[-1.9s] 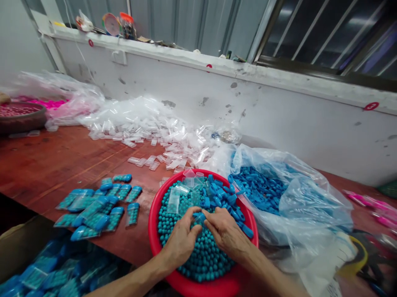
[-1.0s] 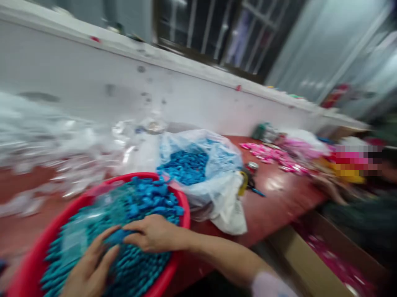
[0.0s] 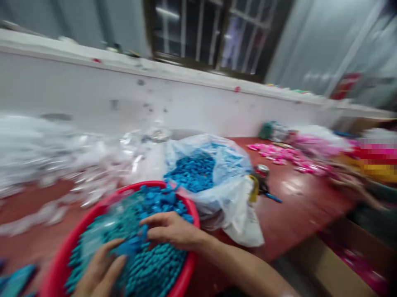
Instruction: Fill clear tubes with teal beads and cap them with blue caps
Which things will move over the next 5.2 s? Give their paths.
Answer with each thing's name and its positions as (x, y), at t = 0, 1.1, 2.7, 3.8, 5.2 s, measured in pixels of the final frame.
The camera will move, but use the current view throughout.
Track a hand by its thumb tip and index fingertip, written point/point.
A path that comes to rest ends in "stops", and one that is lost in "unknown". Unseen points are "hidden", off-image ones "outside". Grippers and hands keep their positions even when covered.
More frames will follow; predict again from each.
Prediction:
clear bead tube: (127, 256) (132, 269) outside stops
blue cap: (131, 245) (138, 249) outside stops
clear bead tube: hidden hidden (146, 247) (127, 263) (126, 262)
blue cap: hidden hidden hidden (132, 241) (121, 245)
left hand: (134, 246)/(136, 239) (127, 256)/(133, 244) (139, 260)/(142, 257) (132, 250)/(137, 233) (124, 256)/(126, 236)
right hand: (138, 236)/(132, 227) (128, 288)/(131, 228) (159, 239)/(156, 242) (138, 240)/(128, 252) (120, 295)/(122, 235)

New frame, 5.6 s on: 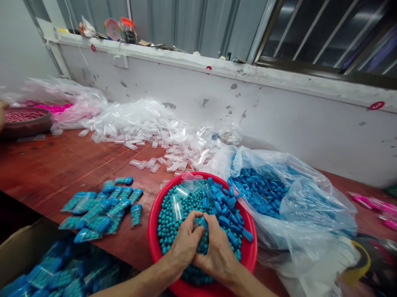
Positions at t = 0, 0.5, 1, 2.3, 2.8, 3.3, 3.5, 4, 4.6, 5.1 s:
clear bead tube: (201, 235) (198, 231) (189, 238) hidden hidden hidden hidden hidden hidden hidden
blue cap: (202, 222) (201, 216) (188, 225) hidden hidden hidden hidden hidden hidden hidden
clear bead tube: hidden hidden hidden (208, 235) (197, 228) (205, 226) (203, 227) (196, 231) (200, 236) (196, 235)
left hand: (206, 228)/(207, 220) (205, 223)/(204, 210) (191, 227)/(193, 220) (174, 207)/(181, 203) (195, 252)/(193, 247) (212, 233)/(210, 231) (207, 230)/(206, 225) (202, 223)/(200, 224) (204, 234)/(204, 231) (202, 230)/(202, 218)
right hand: (193, 250)/(198, 216) (191, 251)/(201, 208) (182, 266)/(188, 217) (214, 242)/(211, 229) (220, 245)/(214, 237) (218, 235)/(213, 233) (219, 228)/(213, 221) (216, 226)/(208, 220) (211, 229)/(202, 225) (206, 233)/(199, 236)

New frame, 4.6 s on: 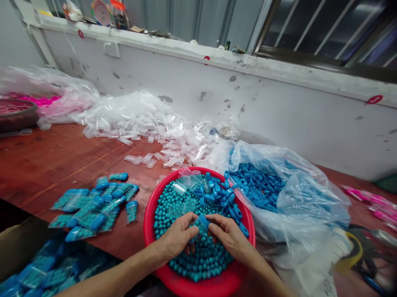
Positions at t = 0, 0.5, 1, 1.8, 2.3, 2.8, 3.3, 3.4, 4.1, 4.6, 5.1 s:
clear bead tube: (198, 231) (194, 230) (194, 229) (197, 230) (143, 197) (138, 193) stops
blue cap: (203, 220) (198, 220) (199, 220) (199, 219) (151, 191) (146, 190) stops
clear bead tube: hidden hidden hidden hidden hidden (184, 211) (202, 243) (201, 258) (193, 212) (194, 229) (194, 229)
left hand: (202, 229)/(202, 226) (199, 226)/(200, 213) (199, 226)/(202, 213) (204, 225)/(206, 219) (151, 196)/(152, 184) (177, 215)/(182, 209) (184, 195)/(187, 192) (186, 198)/(188, 194) (197, 209)/(197, 209) (205, 228)/(200, 227) (200, 225)/(198, 222)
right hand: (208, 224)/(199, 220) (204, 229)/(197, 232) (209, 221)/(207, 203) (187, 246)/(197, 216) (205, 227)/(202, 216) (191, 220)/(188, 203) (205, 257)/(195, 238) (207, 272)/(194, 249) (200, 221)/(192, 200) (201, 234)/(198, 228) (210, 222)/(209, 224)

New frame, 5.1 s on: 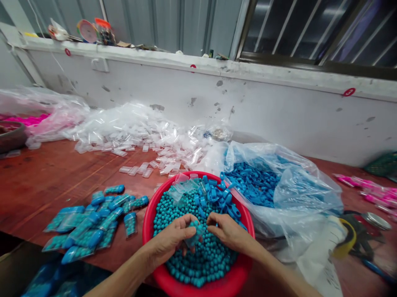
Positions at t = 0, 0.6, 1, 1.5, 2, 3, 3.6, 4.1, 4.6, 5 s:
blue cap: hidden hidden hidden (206, 224) (204, 224) (200, 222) (200, 221) (194, 219) (198, 223) (197, 223)
left hand: (198, 229)/(197, 227) (197, 222)/(195, 222) (196, 223)/(195, 224) (197, 228)/(195, 226) (196, 225)/(194, 222) (198, 229)/(199, 218) (197, 229)/(197, 212) (194, 225)/(195, 217) (196, 229)/(198, 216) (197, 228)/(198, 218)
right hand: (209, 225)/(208, 227) (210, 213)/(206, 210) (210, 215)/(210, 217) (206, 224)/(197, 220) (206, 225)/(199, 223) (204, 225)/(199, 221) (201, 222)/(196, 223) (198, 231)/(190, 228) (202, 230)/(200, 239) (202, 233)/(197, 237)

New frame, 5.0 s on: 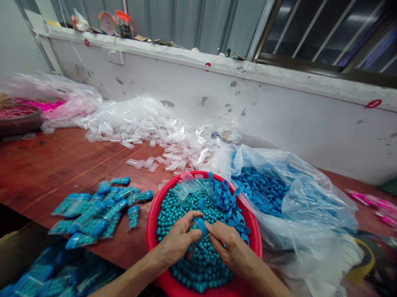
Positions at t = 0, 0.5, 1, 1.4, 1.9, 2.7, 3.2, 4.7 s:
clear bead tube: (195, 234) (195, 235) (196, 231) (198, 237) (137, 200) (145, 197) stops
blue cap: (200, 224) (201, 224) (200, 221) (200, 225) (146, 194) (152, 193) stops
clear bead tube: hidden hidden hidden hidden hidden (191, 229) (207, 230) (208, 238)
left hand: (203, 230)/(204, 219) (206, 230)/(204, 224) (202, 231)/(204, 211) (206, 232)/(208, 229) (147, 196)/(145, 184) (184, 232)/(189, 229) (214, 227)/(210, 232) (214, 235)/(209, 239)
right hand: (208, 235)/(202, 239) (212, 234)/(208, 215) (194, 259)/(200, 214) (194, 257)/(198, 222) (203, 223)/(200, 212) (193, 237)/(186, 235) (215, 241)/(209, 225) (212, 250)/(212, 237)

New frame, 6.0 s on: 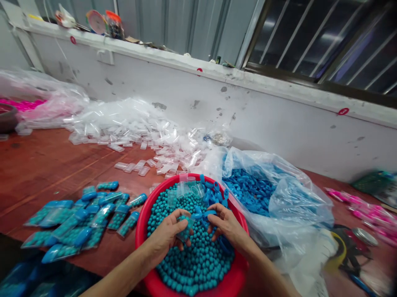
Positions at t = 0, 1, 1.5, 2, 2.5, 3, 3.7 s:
clear bead tube: (184, 229) (190, 235) stops
blue cap: (209, 214) (211, 222) (195, 221) (191, 221) (192, 222) (194, 226) (191, 221)
left hand: (190, 219)/(189, 217) (197, 231)/(197, 227) (195, 231)/(196, 218) (193, 227)/(194, 215) (194, 226)/(194, 215) (197, 229)/(196, 223) (194, 226)/(196, 217)
right hand: (206, 215)/(207, 211) (205, 233)/(212, 228) (201, 225)/(193, 223) (197, 229)/(190, 235) (197, 228)/(194, 240) (204, 226)/(200, 209) (183, 248)/(187, 216)

